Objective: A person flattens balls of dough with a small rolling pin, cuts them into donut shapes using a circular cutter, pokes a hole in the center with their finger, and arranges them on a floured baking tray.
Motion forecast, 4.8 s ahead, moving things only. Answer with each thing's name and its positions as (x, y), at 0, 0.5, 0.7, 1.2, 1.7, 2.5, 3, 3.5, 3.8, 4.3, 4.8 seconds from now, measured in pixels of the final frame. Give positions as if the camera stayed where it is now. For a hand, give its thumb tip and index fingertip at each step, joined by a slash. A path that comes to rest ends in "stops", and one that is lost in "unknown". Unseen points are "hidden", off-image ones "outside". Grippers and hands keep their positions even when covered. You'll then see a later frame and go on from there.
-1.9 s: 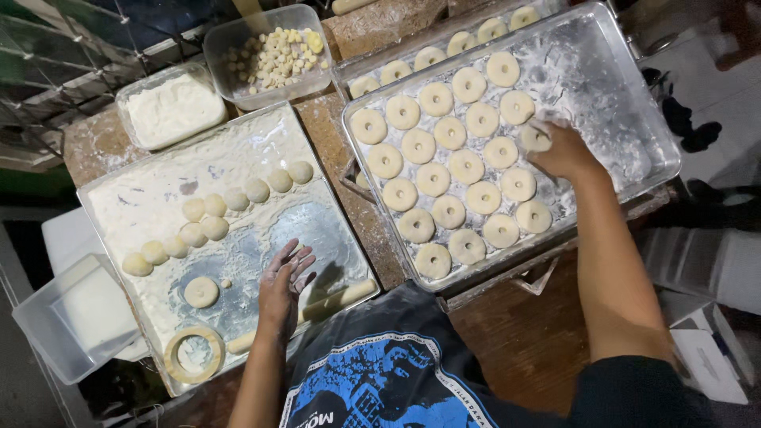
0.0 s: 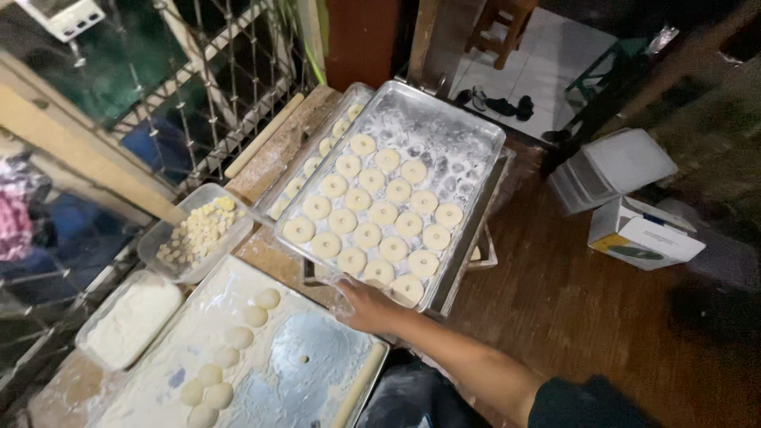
ring-shaped dough donut: hidden outside outside outside outside (245, 426) (443, 167) (450, 168) (448, 172) (411, 195) (370, 222)
right hand: (334, 317)/(329, 291) (346, 364)/(335, 329) (331, 371)/(317, 341) (296, 396)/(285, 389) outside (219, 217)/(200, 213) (448, 182)/(436, 185) (452, 204)/(443, 187) (448, 199)/(438, 183) (312, 324)/(300, 315) (225, 386)/(204, 367)

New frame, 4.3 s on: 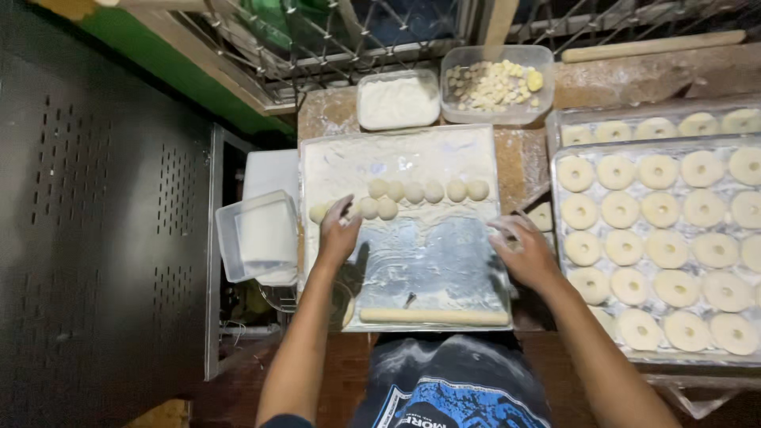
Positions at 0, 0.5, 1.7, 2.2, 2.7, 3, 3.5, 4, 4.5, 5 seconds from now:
ring-shaped dough donut: outside (683, 253) (683, 253) (683, 253) (683, 253) (683, 253) hidden hidden hidden hidden
round piece of dough: (378, 188) (373, 183) (348, 184) (359, 238) hidden hidden hidden hidden (372, 263) (369, 257)
round piece of dough: (396, 190) (394, 186) (372, 188) (402, 244) (409, 262) stops
round piece of dough: (414, 191) (414, 191) (414, 191) (414, 191) (411, 190) (403, 173) (333, 179) (385, 184) (450, 246) (457, 244)
left hand: (364, 222)/(356, 201) (381, 200)/(377, 185) (352, 195)/(358, 183) (368, 258)/(376, 248) (382, 287)/(390, 274) (376, 286)/(384, 271) (377, 283)/(384, 269) (376, 288)/(384, 271) (381, 281)/(383, 260) (373, 277)/(383, 258)
right hand: (493, 249)/(494, 232) (393, 208)/(394, 181) (372, 204)/(365, 177) (400, 264)/(395, 251) (411, 213)/(409, 186) (394, 185)/(402, 168) (344, 206)/(335, 187) (387, 200)/(379, 181) (446, 271)/(439, 253) (408, 280)/(409, 261)

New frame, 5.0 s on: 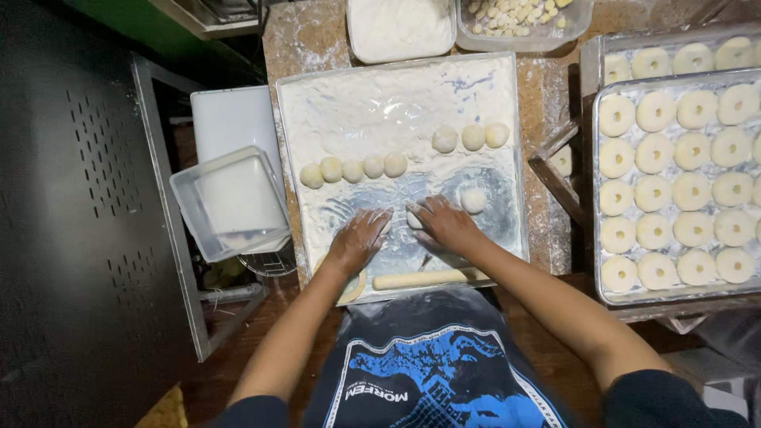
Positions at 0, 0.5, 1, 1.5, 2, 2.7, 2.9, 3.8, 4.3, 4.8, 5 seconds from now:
round piece of dough: (473, 200) (468, 192) (460, 211) stops
left hand: (382, 244)/(391, 221) (423, 238)/(430, 217) (426, 236)/(433, 217) (427, 243)/(433, 217) (383, 244)/(390, 220) (412, 250)/(418, 215) (422, 241)/(430, 219) (383, 251)/(387, 219) (381, 247)/(389, 221) (426, 247)/(431, 216) (424, 242)/(432, 219)
right hand: (420, 243)/(420, 221) (465, 225)/(460, 202) (466, 231)/(455, 208) (471, 234)/(459, 211) (442, 241)/(431, 217) (466, 239)/(457, 208) (463, 234)/(455, 212) (466, 237)/(459, 216) stops

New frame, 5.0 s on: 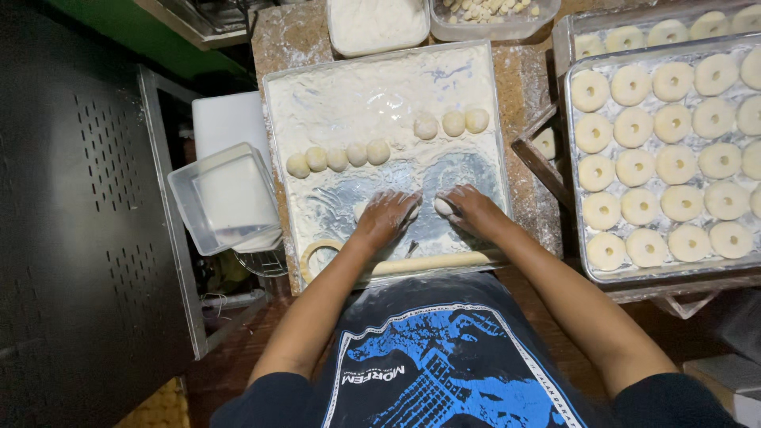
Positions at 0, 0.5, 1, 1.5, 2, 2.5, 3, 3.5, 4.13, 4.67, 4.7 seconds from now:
wooden rolling pin: (440, 262) (440, 262) (440, 262) (440, 262) (422, 272) (410, 213) (409, 190) (401, 142) (408, 185) (423, 195) (424, 194)
left hand: (409, 229)/(416, 205) (410, 231)/(420, 204) (370, 234)/(374, 207) (372, 246)/(365, 207) (359, 257)/(345, 249) (358, 212)/(351, 221) (375, 205)/(356, 185) (380, 172)/(348, 133) (393, 223)/(361, 178) (398, 217)/(365, 175) (398, 219)/(366, 177)
right hand: (453, 225)/(444, 205) (454, 225)/(445, 207) (453, 224)/(445, 205) (460, 235)/(465, 209) (478, 280)/(480, 266) (463, 198)/(473, 204) (453, 199)/(463, 180) (432, 156)/(460, 119) (442, 211)/(473, 176) (436, 214)/(464, 174) (438, 218)/(464, 178)

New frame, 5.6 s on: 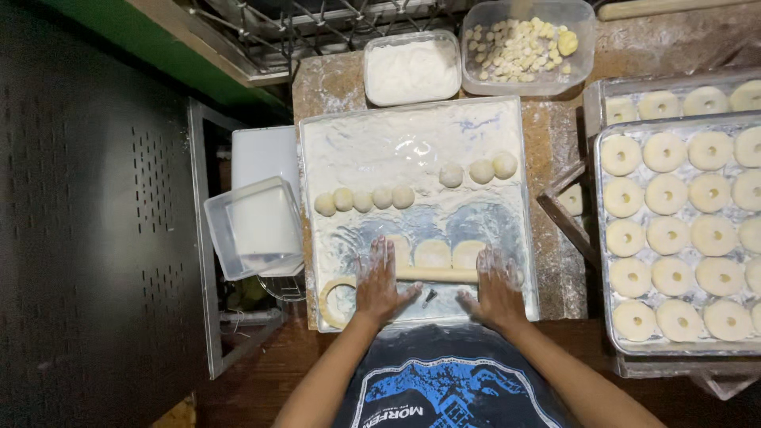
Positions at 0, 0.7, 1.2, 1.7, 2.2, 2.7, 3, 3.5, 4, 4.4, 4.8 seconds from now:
wooden rolling pin: (438, 275) (444, 311) (444, 311) (444, 311) (444, 311) (445, 319) (449, 290) (440, 273) (435, 263) (434, 259) (426, 310)
left hand: (425, 290)/(393, 244) (393, 259)/(397, 234) (382, 262)/(376, 250) (431, 275)/(432, 249) (440, 294)/(449, 266) (411, 317)/(412, 304) (407, 293)/(408, 278) (416, 296)/(395, 251) (419, 294)/(392, 244) (419, 280)/(392, 233) (374, 334)/(343, 289)
right hand: (458, 294)/(480, 253) (438, 263)/(431, 241) (443, 260)/(441, 239) (475, 269)/(475, 255) (482, 266)/(485, 248) (492, 315)/(494, 291) (494, 295)/(494, 282) (465, 286)/(492, 249) (464, 284)/(494, 243) (465, 280)/(492, 242) (491, 317)/(495, 294)

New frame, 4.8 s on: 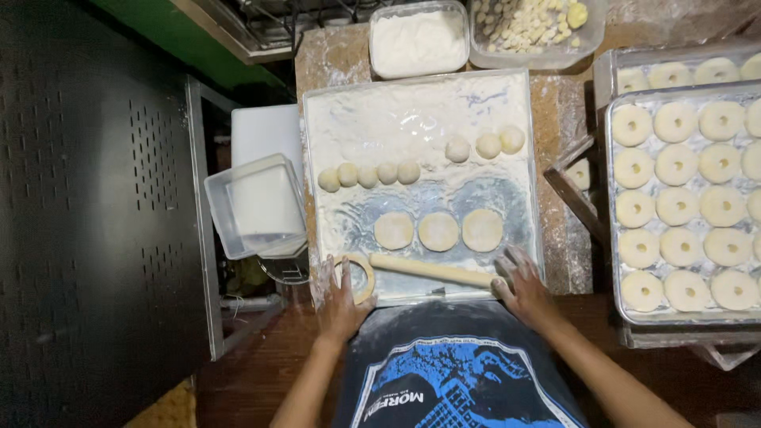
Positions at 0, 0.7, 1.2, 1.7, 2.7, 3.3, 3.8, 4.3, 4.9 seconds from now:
wooden rolling pin: (438, 272) (435, 288) (435, 292) (440, 274) (437, 293) (441, 295) (445, 292) (443, 274) (441, 281)
circular ring cutter: (350, 279) (380, 238) (388, 234) (396, 204) (389, 223) (376, 222) (389, 224) (398, 204) (388, 209)
round piece of dough: (394, 229) (384, 238) (390, 234) (399, 202) (390, 225) (373, 218) (386, 226) (400, 204) (388, 215)
left hand: (380, 306)/(347, 262) (399, 259)/(373, 218) (404, 249)/(371, 214) (410, 240)/(377, 213) (409, 240)/(373, 212) (405, 237)/(366, 211) (409, 241)/(368, 207) (413, 236)/(380, 206) (407, 238)/(370, 208)
right hand: (496, 288)/(500, 265) (485, 287)/(492, 284) (487, 289)/(497, 282) (489, 286)/(498, 284) (489, 288)/(501, 289) stops

